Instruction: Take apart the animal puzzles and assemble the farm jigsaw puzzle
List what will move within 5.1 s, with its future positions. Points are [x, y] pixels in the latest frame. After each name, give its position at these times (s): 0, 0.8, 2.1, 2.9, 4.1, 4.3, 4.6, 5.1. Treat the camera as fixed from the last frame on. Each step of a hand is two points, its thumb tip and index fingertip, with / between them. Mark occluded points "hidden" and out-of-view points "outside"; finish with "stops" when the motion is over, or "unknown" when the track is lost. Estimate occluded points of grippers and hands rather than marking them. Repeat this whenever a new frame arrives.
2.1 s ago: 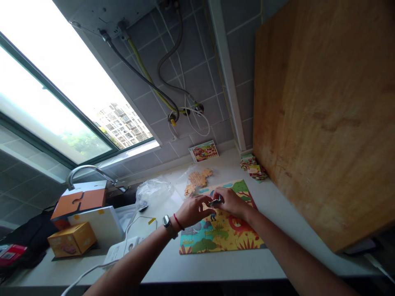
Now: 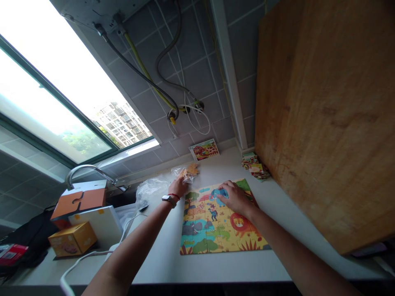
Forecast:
jigsaw stack with green tree pieces: hidden hidden [189, 197] [189, 197] [190, 194] [194, 197] [197, 196] [200, 198]
left hand: [184, 183]/[185, 181] [195, 188]/[192, 177] [192, 201]/[190, 187] [189, 189]/[191, 185] [193, 193]/[194, 187] [198, 197]/[199, 189] [197, 196]/[198, 188] [201, 205]/[200, 190]
right hand: [219, 195]/[217, 191] [231, 175]/[232, 177] [222, 182]/[229, 183] [221, 185]/[227, 186] [202, 195]/[205, 198] [200, 194]/[208, 190] [201, 193]/[207, 192] [200, 195]/[204, 197]

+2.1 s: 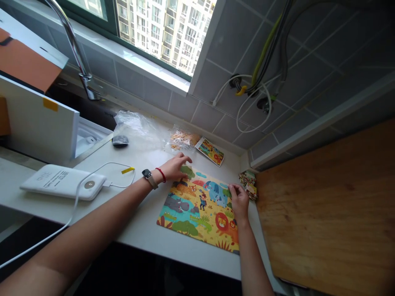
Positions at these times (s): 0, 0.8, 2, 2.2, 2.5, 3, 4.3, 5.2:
jigsaw stack with green tree pieces: [187, 173] [187, 173] [197, 174] [201, 180] [202, 180] [206, 185] [223, 183] [222, 184]
left hand: [187, 178]/[191, 164] [194, 167]/[192, 161] [204, 177]/[200, 168] [208, 184]/[204, 174] [207, 183]/[203, 172] [207, 193]/[207, 177] [188, 208]/[191, 184] [198, 191]/[198, 187]
right hand: [230, 184]/[229, 186] [224, 184]/[224, 186] [212, 185]/[209, 188] [212, 184]/[213, 181] [212, 183]/[209, 181] [211, 185]/[208, 185] [225, 180]/[223, 179] [225, 180]/[224, 179]

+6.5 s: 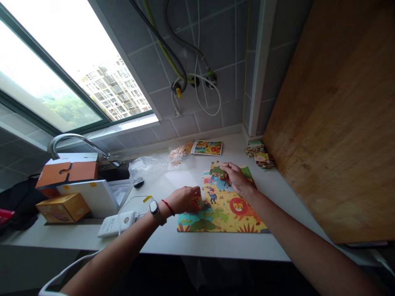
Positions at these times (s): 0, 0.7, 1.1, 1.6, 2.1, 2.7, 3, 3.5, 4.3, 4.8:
jigsaw stack with orange tiger pieces: [196, 203] [189, 213] [194, 222] [193, 219] [192, 220] [207, 222] [226, 220] [224, 222] [224, 221] [222, 211]
left hand: [195, 212]/[198, 198] [188, 218]/[193, 211] [187, 225]/[196, 215] [188, 233]/[196, 209] [189, 232]/[189, 218] [206, 236]/[203, 223] [222, 227]/[225, 213] [221, 238]/[220, 208] [219, 234]/[221, 208] [217, 222]/[218, 206]

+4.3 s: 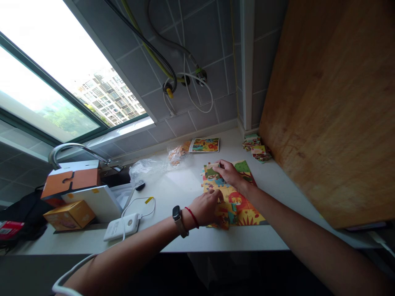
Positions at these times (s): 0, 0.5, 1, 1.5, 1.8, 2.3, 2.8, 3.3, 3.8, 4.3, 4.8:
jigsaw stack with green tree pieces: [212, 172] [212, 172] [211, 172] [211, 166] [208, 168] [206, 169] [203, 170] stops
jigsaw stack with orange tiger pieces: [224, 215] [222, 206] [202, 174] hidden hidden hidden hidden hidden hidden hidden hidden
left hand: [221, 228]/[221, 203] [217, 217]/[218, 201] [203, 180]/[200, 174] [209, 171]/[202, 165] [206, 173]/[201, 170] [203, 171]/[199, 170] [198, 170]/[201, 169] [196, 167]/[199, 168] [196, 166]/[197, 169] [197, 167]/[201, 168] [195, 169]/[201, 168]

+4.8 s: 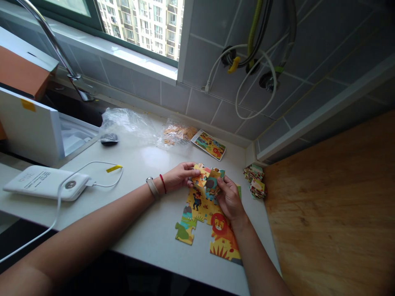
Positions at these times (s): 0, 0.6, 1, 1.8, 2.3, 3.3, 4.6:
jigsaw stack with green tree pieces: [208, 180] [209, 175] [207, 177] [212, 183] [231, 178] [240, 175] [243, 175]
jigsaw stack with blue sky pieces: hidden hidden hidden [199, 178] [199, 178] [210, 184] [215, 176]
left hand: [203, 172]/[203, 171] [208, 179]/[201, 174] [208, 184]/[205, 162] [201, 203]/[205, 164] [200, 201]/[207, 169] [206, 195]/[210, 175] [213, 179]/[204, 172]
right hand: [218, 176]/[214, 173] [214, 177]/[211, 172] [213, 180]/[207, 173] [205, 184]/[210, 176] [227, 172]/[235, 171] [236, 170]/[241, 170] [239, 171]/[242, 170]

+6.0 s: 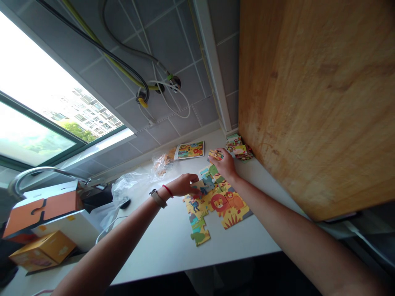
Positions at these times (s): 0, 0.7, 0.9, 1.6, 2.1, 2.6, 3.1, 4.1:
jigsaw stack with blue sky pieces: [198, 187] [206, 202] [205, 203] [193, 203] [199, 226] [198, 227] stops
left hand: [201, 194]/[196, 189] [209, 208]/[200, 202] [208, 215]/[206, 199] [195, 211]/[190, 207] [201, 236]/[195, 224] [200, 236]/[197, 211] [191, 211]/[189, 184] [196, 210]/[188, 205]

